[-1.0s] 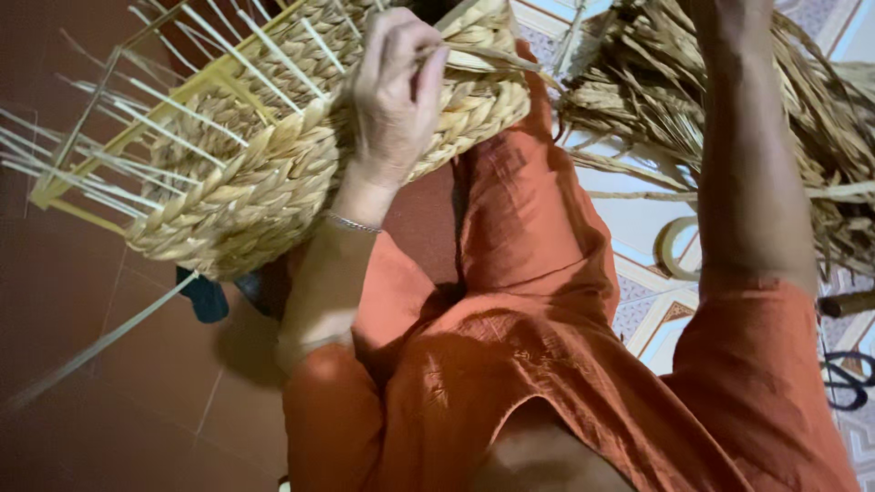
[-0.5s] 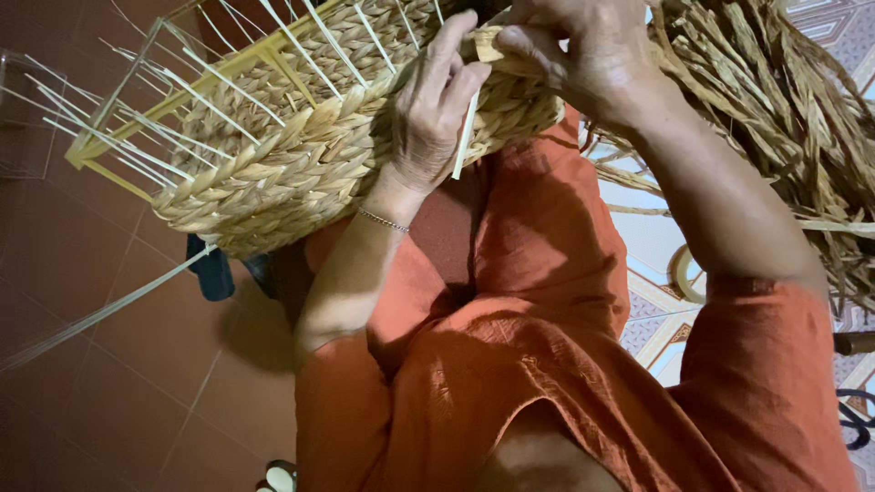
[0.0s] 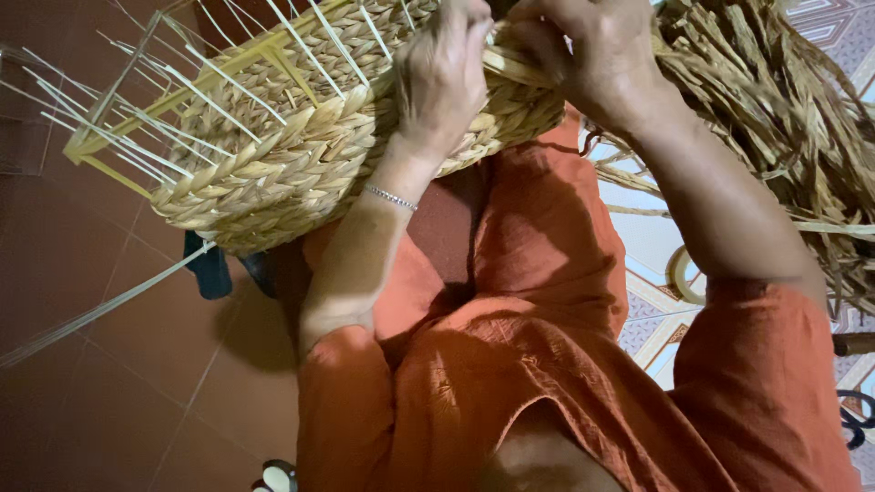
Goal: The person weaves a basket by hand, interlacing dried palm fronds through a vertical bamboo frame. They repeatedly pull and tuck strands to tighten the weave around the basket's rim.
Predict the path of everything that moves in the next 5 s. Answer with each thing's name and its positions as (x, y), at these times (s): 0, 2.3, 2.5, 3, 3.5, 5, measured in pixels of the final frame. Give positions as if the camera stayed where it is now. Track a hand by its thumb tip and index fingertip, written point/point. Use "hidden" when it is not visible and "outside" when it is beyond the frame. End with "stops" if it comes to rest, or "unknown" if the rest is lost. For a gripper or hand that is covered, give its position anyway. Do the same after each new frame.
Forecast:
woven basket on yellow frame: (321, 134) (339, 114) (338, 115) (343, 113) (350, 106) (345, 102)
dried weaving strand: (513, 64) (562, 52) (583, 59) (575, 39) (568, 20) (612, 64)
left hand: (481, 20)/(476, 15) outside (528, 2)/outside (526, 45)/(556, 1) outside outside/(558, 11)
right hand: (532, 36)/(532, 16) (582, 84)/(629, 28) (595, 89)/(629, 32) unknown

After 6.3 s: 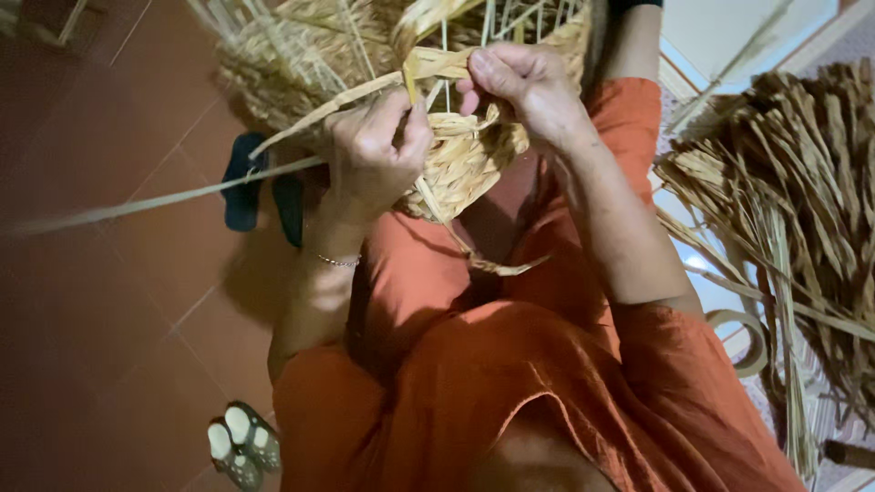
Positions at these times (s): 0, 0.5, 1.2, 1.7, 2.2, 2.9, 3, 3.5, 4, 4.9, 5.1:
woven basket on yellow frame: (403, 82) (395, 89) (396, 100) (402, 110) (401, 106) (408, 96) (409, 95) (494, 111) (541, 118) (518, 125) (516, 126)
dried weaving strand: (440, 63) (447, 68) (457, 75) (516, 54) (562, 78) (547, 113) (537, 110) (595, 144) (620, 92) (428, 111) (437, 122)
left hand: (414, 97)/(410, 108) (416, 101)/(420, 112) (415, 102)/(413, 104) (371, 86)/(371, 92) (390, 103)/(390, 104) (390, 115)/(380, 123) (391, 118)/(380, 127) (384, 152)/(378, 160) (414, 87)/(406, 81) (398, 112)/(405, 108) (398, 104)/(400, 105)

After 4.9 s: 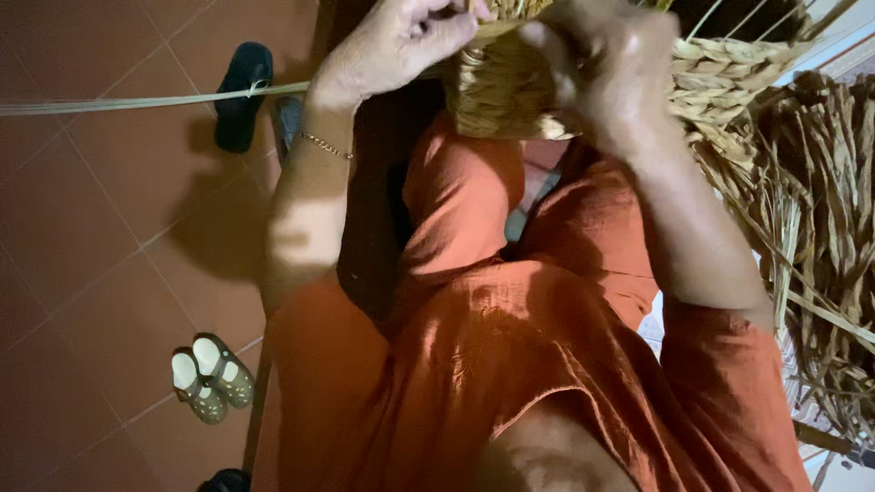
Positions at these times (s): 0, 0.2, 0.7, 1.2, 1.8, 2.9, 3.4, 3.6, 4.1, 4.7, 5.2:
woven basket on yellow frame: (602, 61) (597, 63) (580, 74) (583, 81) (582, 80) (528, 78) (501, 83) (507, 85) (555, 99) (644, 69) (621, 67)
dried weaving strand: (509, 30) (512, 45) (532, 64) (572, 135) (569, 132) (546, 170) (515, 173) (514, 172) (557, 168) (537, 91) (541, 94)
dried palm frond strip: hidden hidden hidden hidden hidden (733, 301) (725, 306) (724, 308) (727, 196) (554, 49) (564, 43)
left hand: (468, 27)/(474, 25) (471, 19)/(469, 21) (504, 35)/outside (507, 45)/(496, 27) (501, 30)/(500, 22) (455, 70)/(467, 65) (426, 63)/(429, 58) (428, 66)/(430, 63) (471, 69)/(483, 68) (507, 76)/(505, 71) (527, 26)/(529, 3)
right hand: (537, 29)/(544, 31) (560, 38)/(575, 39) (599, 47)/(614, 43) (643, 24)/(624, 7) (602, 35)/(623, 45) (712, 181)/(707, 188) (658, 236)/(675, 218) (655, 238)/(673, 227) (742, 212)/(756, 203) (554, 61)/(581, 54) (559, 74)/(580, 61)

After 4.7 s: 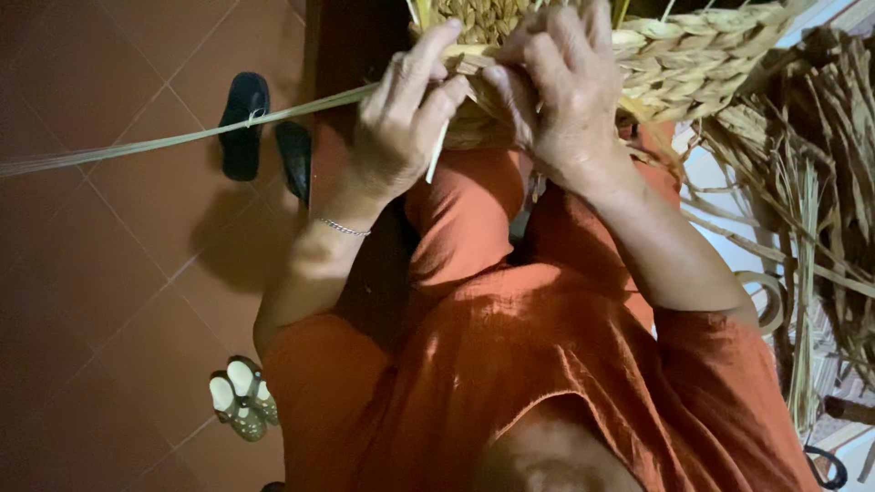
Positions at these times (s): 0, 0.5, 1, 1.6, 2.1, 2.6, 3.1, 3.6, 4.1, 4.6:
woven basket on yellow frame: (588, 61) (567, 61) (599, 59) (565, 68) (574, 71) (570, 69) stops
dried weaving strand: (485, 98) (494, 99) (527, 95) (516, 53) (523, 35) (525, 31) (531, 44) (513, 56) (516, 60) (556, 64)
dried palm frond strip: (479, 63) (496, 52) hidden hidden hidden hidden hidden hidden hidden hidden
left hand: (457, 86)/(452, 82) (470, 33)/(466, 12) (515, 14)/(518, 2) (516, 69)/(517, 10) (498, 58)/outside (486, 64)/(487, 36) (492, 61)/(493, 39) (496, 73)/(490, 62) (500, 43)/(490, 46) (503, 35)/(473, 28)
right hand: (496, 67)/(517, 59) (508, 76)/(524, 62) (535, 113)/(540, 93) (559, 45)/outside (589, 39)/(584, 17) (579, 15)/(575, 14) (577, 55)/(596, 45) (532, 54)/(568, 50) (539, 64)/(576, 63) (534, 120)/(572, 93)

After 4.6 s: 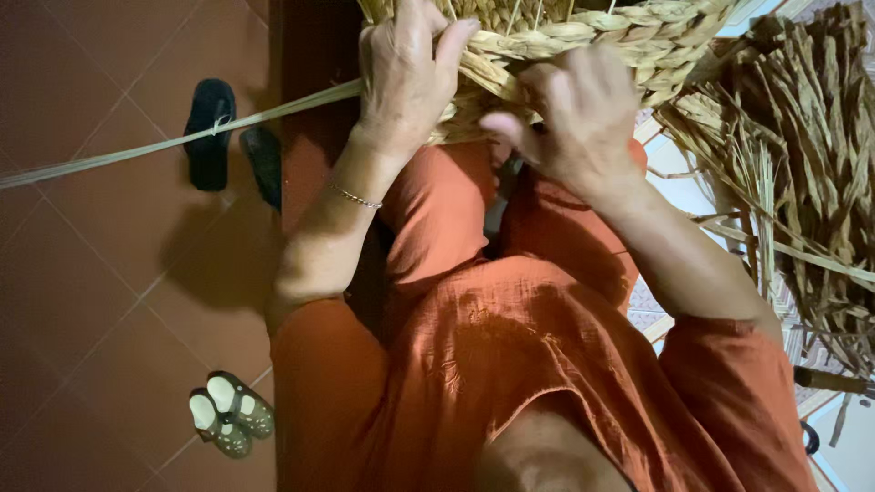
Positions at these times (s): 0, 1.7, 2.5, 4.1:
woven basket on yellow frame: (540, 55) (528, 57) (537, 66) (514, 57)
dried weaving strand: (526, 45) hidden (596, 66) (553, 32)
left hand: (471, 17)/(440, 10) (502, 54)/(494, 24) (506, 15)/outside (524, 51)/(528, 22)

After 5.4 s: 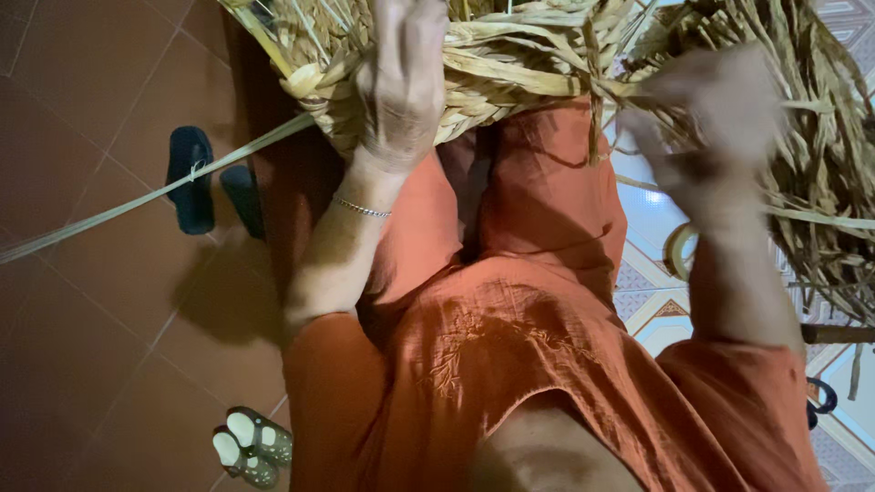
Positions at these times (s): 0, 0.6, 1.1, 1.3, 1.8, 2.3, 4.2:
woven basket on yellow frame: (458, 61) (453, 50) (452, 43) (458, 38) (453, 41) (449, 46) (440, 60)
dried weaving strand: (533, 79) (611, 91) outside outside (508, 37) outside (495, 5)
left hand: (435, 28)/outside (461, 67)/(479, 23) (458, 3)/outside (459, 18)/outside (457, 47)/(456, 30) (345, 94)/(345, 60) (258, 26)/(280, 60)
right hand: (621, 120)/(631, 95) (676, 165)/(671, 135) (543, 9)/outside outside (501, 11)/outside outside outside

